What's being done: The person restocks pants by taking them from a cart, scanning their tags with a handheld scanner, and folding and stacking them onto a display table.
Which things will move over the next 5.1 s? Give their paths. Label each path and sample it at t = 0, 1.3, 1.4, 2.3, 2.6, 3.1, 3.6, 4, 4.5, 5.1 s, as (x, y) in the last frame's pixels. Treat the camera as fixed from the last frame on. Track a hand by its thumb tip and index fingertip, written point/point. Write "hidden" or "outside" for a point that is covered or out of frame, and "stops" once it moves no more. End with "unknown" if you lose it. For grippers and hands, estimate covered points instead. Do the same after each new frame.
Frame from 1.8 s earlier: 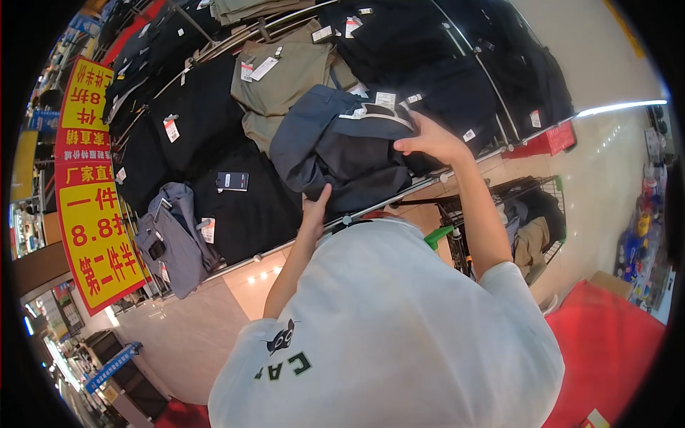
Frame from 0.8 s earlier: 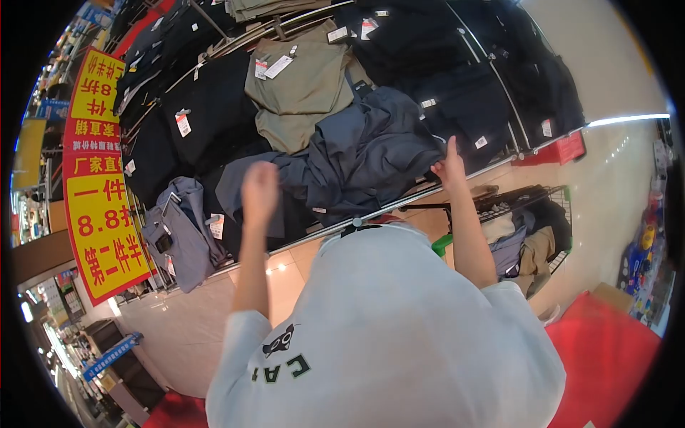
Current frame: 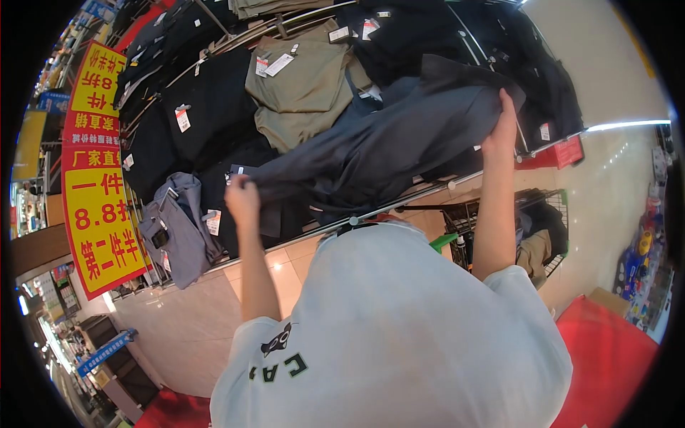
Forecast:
dark gray pants: (380, 139) (381, 147) (378, 150) (369, 151) (348, 153) (346, 146) (349, 155) (362, 171) (350, 176) (371, 168)
left hand: (247, 183)/(245, 176) (269, 194)/(266, 200) (279, 215)/(268, 218) (262, 186)/(253, 174) (406, 208)/(411, 169) (394, 184)/(401, 180) (369, 225)/(380, 213) (385, 249)/(409, 246) (393, 259)/(416, 246) (414, 132)/(414, 125)
right hand: (502, 91)/(487, 85) (496, 132)/(485, 129) (493, 147)/(484, 145) (474, 175)/(464, 168) (433, 179)/(417, 174) (451, 181)/(420, 181) (415, 138)/(391, 142) (402, 134)/(382, 138) (376, 154)/(373, 161) (434, 101)/(414, 102)

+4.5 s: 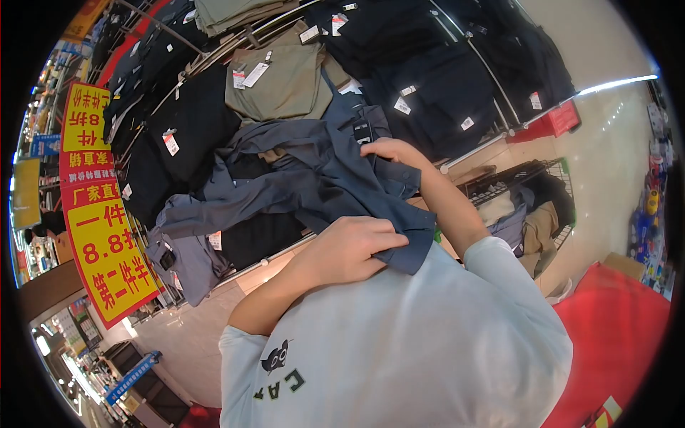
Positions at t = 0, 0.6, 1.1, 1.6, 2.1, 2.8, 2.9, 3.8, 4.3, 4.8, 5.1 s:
dark gray pants: (332, 177) (345, 167) (306, 180) (383, 152) (365, 143) (374, 131) (375, 131) (392, 154) (363, 144) (366, 143) (416, 151)
left hand: (378, 257)/(400, 241) (382, 125)/(382, 116) (398, 137)/(375, 132) (353, 198)/(350, 189) (217, 167)/(219, 163) (448, 175)/(439, 101) (462, 180)/(456, 104) (452, 140)/(453, 127) (422, 203)/(428, 148) (412, 174)/(411, 140) (340, 154)/(340, 130)
right hand: (360, 149)/(358, 156) (398, 88)/(380, 93) (388, 154)/(384, 140) (520, 115)/(513, 98) (512, 102)/(504, 99) (488, 117)/(480, 110) (479, 122)/(472, 114) (444, 178)/(443, 161) (446, 170)/(449, 161) (460, 170)/(458, 156) (553, 214)/(545, 171)

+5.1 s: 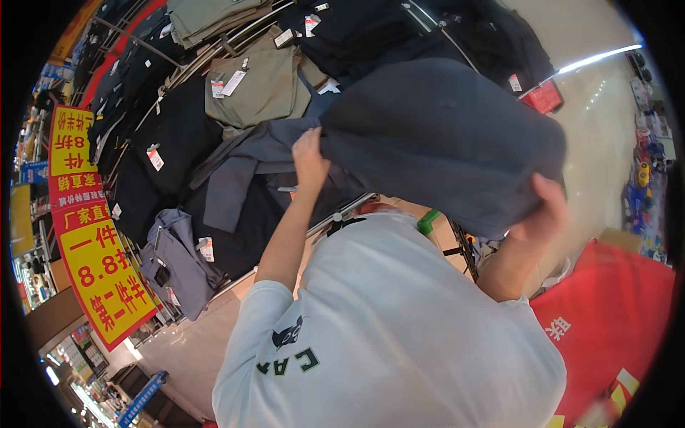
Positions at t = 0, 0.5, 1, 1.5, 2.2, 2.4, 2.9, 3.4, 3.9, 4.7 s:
dark gray pants: (396, 139) (414, 147) (336, 126) (363, 142) (301, 144) (227, 159) (273, 174) (264, 178) (315, 166) (356, 160)
left hand: (322, 152)/(320, 128) (236, 156)/(228, 146) (137, 207)/(126, 200) (270, 174)/(253, 154) (326, 146)/(322, 133) (208, 182)/(201, 172) (211, 210)/(215, 212) (269, 208)/(281, 200) (260, 159)/(273, 146) (281, 160)/(299, 153)
right hand: (541, 184)/(527, 142) (586, 185)/(574, 162) (510, 125)/(501, 113) (455, 135)/(453, 126) (316, 159)/(319, 133) (250, 173)/(242, 151) (298, 170)/(318, 153) (270, 170)/(271, 170) (381, 154)/(381, 151) (410, 133)/(414, 133)

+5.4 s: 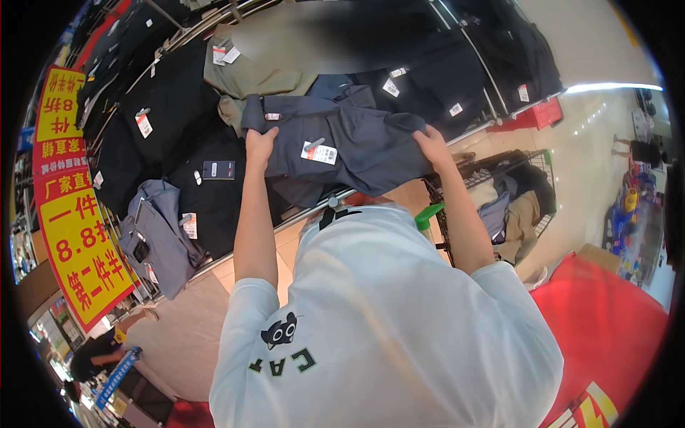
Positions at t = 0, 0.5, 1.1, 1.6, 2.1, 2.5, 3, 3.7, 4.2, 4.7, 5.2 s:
black and orange handheld scanner: (455, 215) (455, 215) (462, 215) (403, 176) (331, 174) (333, 172) (502, 214) (458, 211) stops
left hand: (277, 130)/(264, 124) (320, 161)/(323, 166) (317, 151)/(319, 153) (307, 161)/(309, 159) (306, 163)/(309, 162) (306, 163)/(309, 162) (307, 162)/(311, 164) (298, 172)/(304, 176) (290, 178)/(295, 184) (275, 215)/(282, 230) (278, 215)/(286, 229)
right hand: (415, 133)/(414, 129) (487, 209)/(486, 214) (455, 215)/(457, 224) (407, 203)/(405, 191) (333, 192)/(339, 184) (335, 190)/(342, 182) (490, 216)/(489, 221) (452, 207)/(453, 218) (445, 161)/(455, 157) (408, 150)/(440, 138) (402, 144)/(420, 137)

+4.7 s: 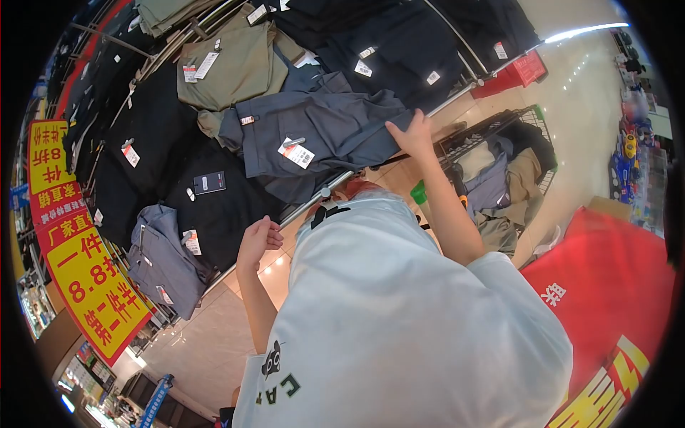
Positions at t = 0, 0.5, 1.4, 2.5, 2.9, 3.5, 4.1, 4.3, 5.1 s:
dark gray pants: (321, 131) (315, 132) (305, 128) (296, 128) (299, 124) (312, 128) (315, 129) (321, 134) (321, 134)
left hand: (268, 215)/(278, 229) (271, 215)/(282, 227) (327, 171)/(304, 144) (266, 137)/(247, 144) (283, 157)/(273, 169) (262, 124)/(251, 126) (261, 139)/(249, 134) (258, 155)/(265, 161) (306, 180)/(310, 193)
right hand: (390, 125)/(421, 108) (383, 121)/(401, 112) (363, 111)/(370, 106) (298, 122)/(306, 121) (316, 117)/(333, 102) (322, 114)/(337, 88) (349, 125)/(355, 101) (393, 136)/(394, 131) (514, 207)/(517, 208)

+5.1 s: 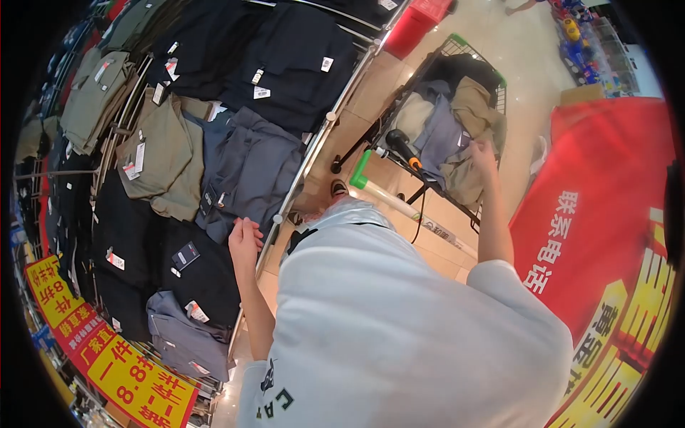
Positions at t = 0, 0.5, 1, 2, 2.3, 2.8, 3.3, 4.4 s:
olive green pants: (463, 178) (463, 178) (477, 166) (474, 166) (480, 164) (458, 156) (460, 169) (454, 165)
left hand: (247, 219)/(258, 228) (280, 226)/(290, 235) (296, 219)/(302, 228) (245, 218)/(252, 223) (193, 176)/(173, 179) (175, 172)/(176, 179) (174, 163)/(173, 169) (189, 159)/(184, 164)
right hand: (472, 141)/(476, 141) (463, 124)/(482, 108) (476, 133)/(488, 127) (491, 168)/(493, 173) (512, 171)/(511, 169) (496, 169)/(494, 170) (485, 184)/(482, 190) (454, 180)/(468, 167)

